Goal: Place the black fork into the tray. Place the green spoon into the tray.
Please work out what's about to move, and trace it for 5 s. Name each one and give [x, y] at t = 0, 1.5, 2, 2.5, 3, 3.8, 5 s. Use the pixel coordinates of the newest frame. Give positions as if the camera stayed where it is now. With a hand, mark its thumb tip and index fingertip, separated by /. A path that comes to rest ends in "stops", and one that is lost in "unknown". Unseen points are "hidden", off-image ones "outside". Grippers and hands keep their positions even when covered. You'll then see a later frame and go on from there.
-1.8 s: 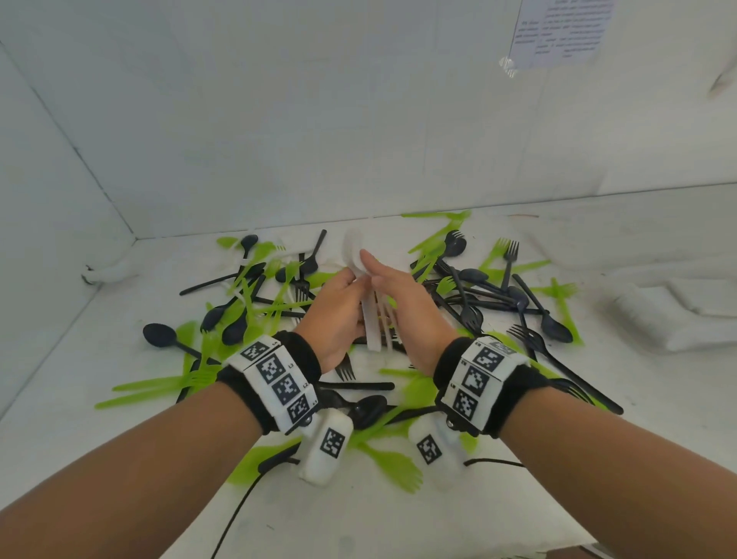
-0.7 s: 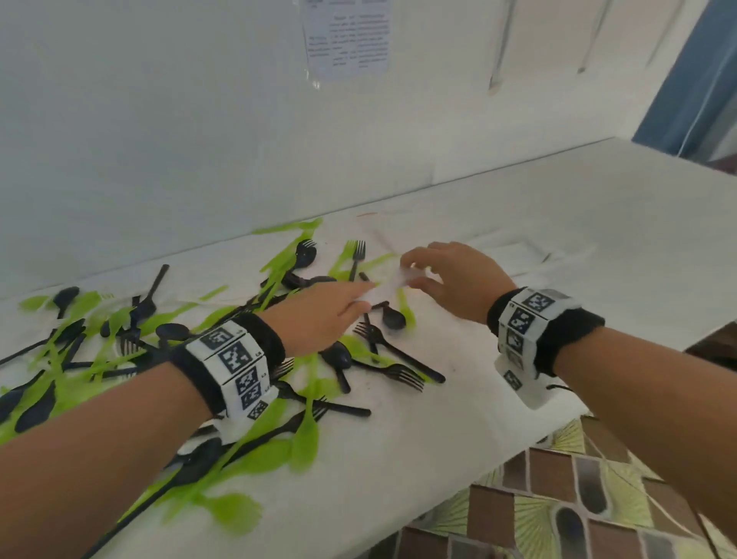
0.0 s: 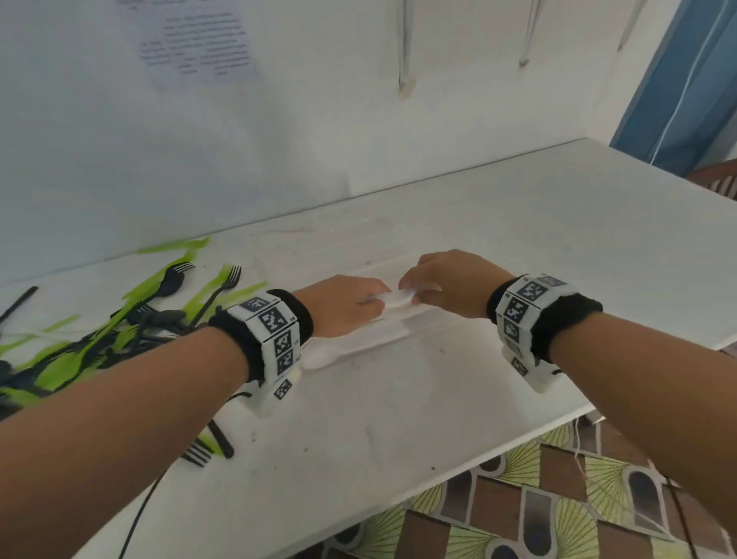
stack of white plastic forks: [395, 297] [402, 313] [404, 309] [402, 305] [408, 305] [409, 309] [391, 317]
left hand: [380, 303]/[388, 305] [386, 319]/[382, 301] [375, 295]/[383, 298] [384, 312]/[384, 301] [383, 301]/[383, 309] [384, 307]/[384, 317] [383, 287]/[373, 291]
right hand: [416, 296]/[400, 290] [431, 297]/[412, 302] [432, 302]/[434, 303] [442, 283]/[435, 290] [438, 291]/[425, 295] [442, 294]/[437, 299] [394, 263]/[405, 265]

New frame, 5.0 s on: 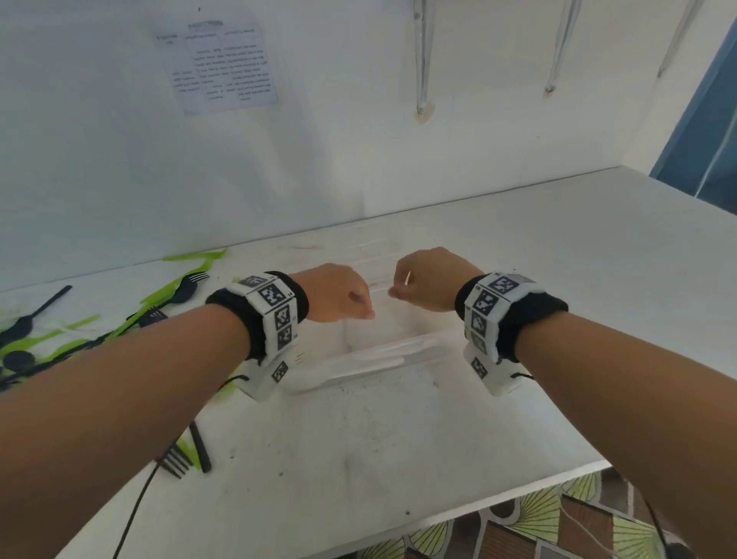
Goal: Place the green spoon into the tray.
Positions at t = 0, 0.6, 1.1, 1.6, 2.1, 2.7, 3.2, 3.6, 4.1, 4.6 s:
bunch of white plastic forks: hidden hidden hidden hidden [12, 308] outside outside outside outside outside
left hand: [376, 313]/[367, 315] [102, 328]/[87, 306] outside outside outside outside outside outside outside outside
right hand: [389, 288]/[401, 291] [93, 304]/[146, 284] outside [15, 338]/[28, 325] [20, 315]/[38, 315] outside/[8, 318] outside outside [8, 316]/[18, 323] outside/[1, 340]

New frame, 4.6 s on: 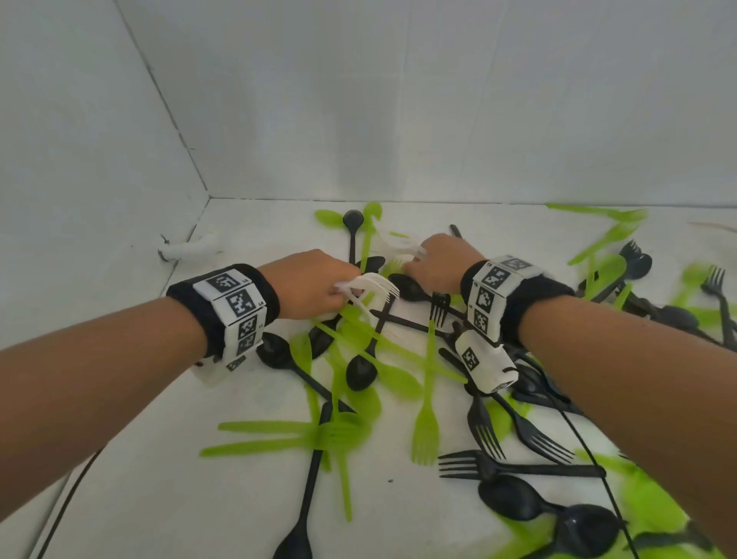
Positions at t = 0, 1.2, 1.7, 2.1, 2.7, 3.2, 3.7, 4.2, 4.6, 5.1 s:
bunch of white plastic forks: [352, 288] [354, 247] [501, 311] [592, 395] [605, 389] [574, 346] [602, 357] [536, 330] [557, 339] [541, 351]
bunch of white plastic forks: [405, 248] [473, 225] [565, 313] [689, 347] [690, 373] [672, 333] [638, 337] [618, 332] [571, 339] [556, 343]
left hand: [343, 294]/[344, 298] [375, 256]/[367, 273] [536, 328]/[545, 342] [657, 392]/[647, 405] [619, 402]/[608, 406] [606, 348]/[578, 368] [601, 351]/[613, 370] [545, 342]/[551, 339] [558, 334]/[571, 331] [542, 348]/[557, 337]
right hand: [407, 262]/[425, 273] [469, 226]/[459, 231] [548, 308]/[533, 302] [646, 328]/[643, 341] [678, 345]/[678, 352] [665, 317]/[657, 319] [617, 323]/[614, 340] [605, 331]/[591, 296] [572, 355]/[536, 316] [558, 351]/[530, 343]

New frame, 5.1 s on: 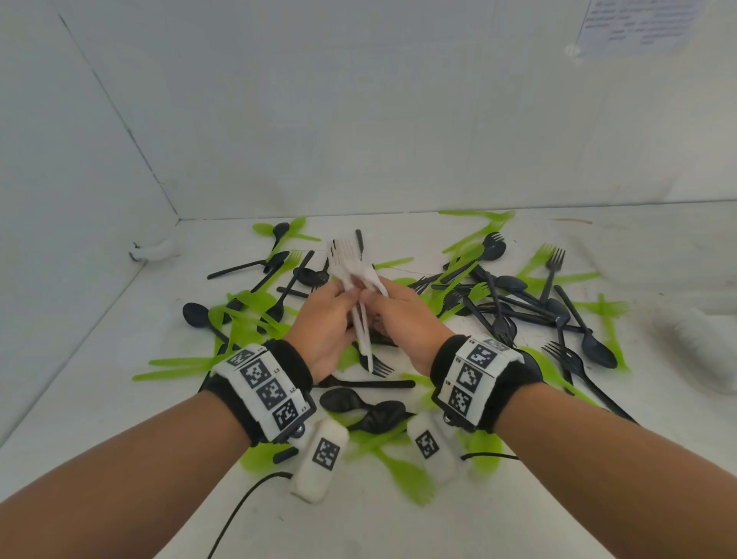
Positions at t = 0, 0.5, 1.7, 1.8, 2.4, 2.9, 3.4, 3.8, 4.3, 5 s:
bunch of white plastic forks: [358, 294] [356, 291] [290, 286] [288, 282] [289, 286] [347, 301] [526, 289] [667, 292] outside outside
bunch of white plastic forks: [368, 288] [370, 291] [322, 275] [335, 269] [286, 287] [345, 302] [531, 289] [677, 292] outside outside
left hand: [356, 291]/[374, 286] [354, 284]/[371, 275] [289, 287]/[303, 285] [283, 284]/[297, 281] [288, 288]/[303, 293] [338, 319]/[342, 312] [527, 298]/[529, 283] [678, 306]/[659, 297] outside outside
right hand: [369, 293]/[349, 288] [371, 279]/[348, 268] [307, 273]/[287, 263] [320, 256]/[323, 259] [271, 255]/[289, 274] [361, 300]/[350, 286] [561, 286]/[538, 269] [706, 295]/[672, 276] outside outside

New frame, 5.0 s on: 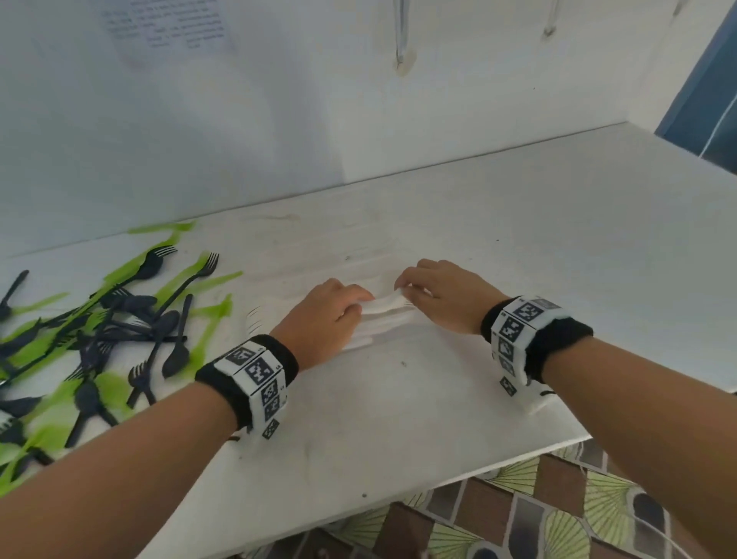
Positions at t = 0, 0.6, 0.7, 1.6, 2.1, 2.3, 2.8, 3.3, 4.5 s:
bunch of white plastic forks: [385, 301] [385, 310] [385, 309] [327, 330] stops
bunch of white plastic forks: [385, 301] [386, 310] [385, 309] [327, 333] hidden hidden hidden hidden hidden
bunch of black plastic spoons: hidden hidden hidden hidden hidden hidden hidden [54, 363] [133, 334]
bunch of black plastic spoons: [180, 343] [180, 343] [180, 343] [180, 343] [180, 343] [180, 343] [180, 346] [109, 292] [174, 295]
left hand: [356, 302]/[374, 298] [369, 308]/[378, 310] [368, 308]/[377, 311] [281, 275]/[257, 244] [69, 343]/[58, 328] [39, 373]/[40, 357] [56, 395]/[92, 374] [48, 373]/[48, 361] [117, 342]/[128, 334]
right hand: [408, 286]/[396, 290] [406, 293]/[399, 298] [404, 287]/[402, 299] [302, 235]/[310, 209] [98, 303]/[120, 279] [80, 330]/[108, 311] [182, 353]/[166, 350] [93, 299]/[106, 296] [157, 304]/[174, 293]

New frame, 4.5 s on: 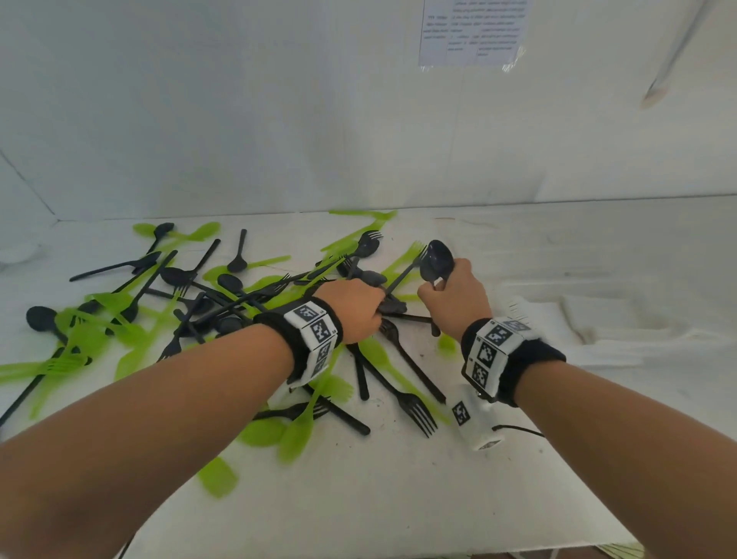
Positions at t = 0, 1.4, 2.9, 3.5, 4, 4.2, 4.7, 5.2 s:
bunch of black plastic spoons: [389, 305] [238, 230] [328, 256] [270, 240] [249, 262] [236, 267] [111, 304] outside
bunch of black plastic spoons: [435, 277] [350, 245] [366, 266] [349, 239] [331, 268] [320, 272] [234, 322] [120, 405]
left hand: [381, 310]/[377, 305] [252, 232]/[248, 236] [324, 260]/[321, 262] [270, 261]/[275, 250] [263, 270]/[265, 275] [243, 288]/[254, 268] [134, 312]/[133, 333] [18, 381]/[12, 399]
right hand: [430, 282]/[442, 275] [350, 255]/[352, 266] [363, 292]/[378, 290] [341, 247]/[354, 253] [333, 285]/[338, 286] [317, 287]/[320, 289] [232, 336]/[237, 345] [140, 401]/[151, 411]

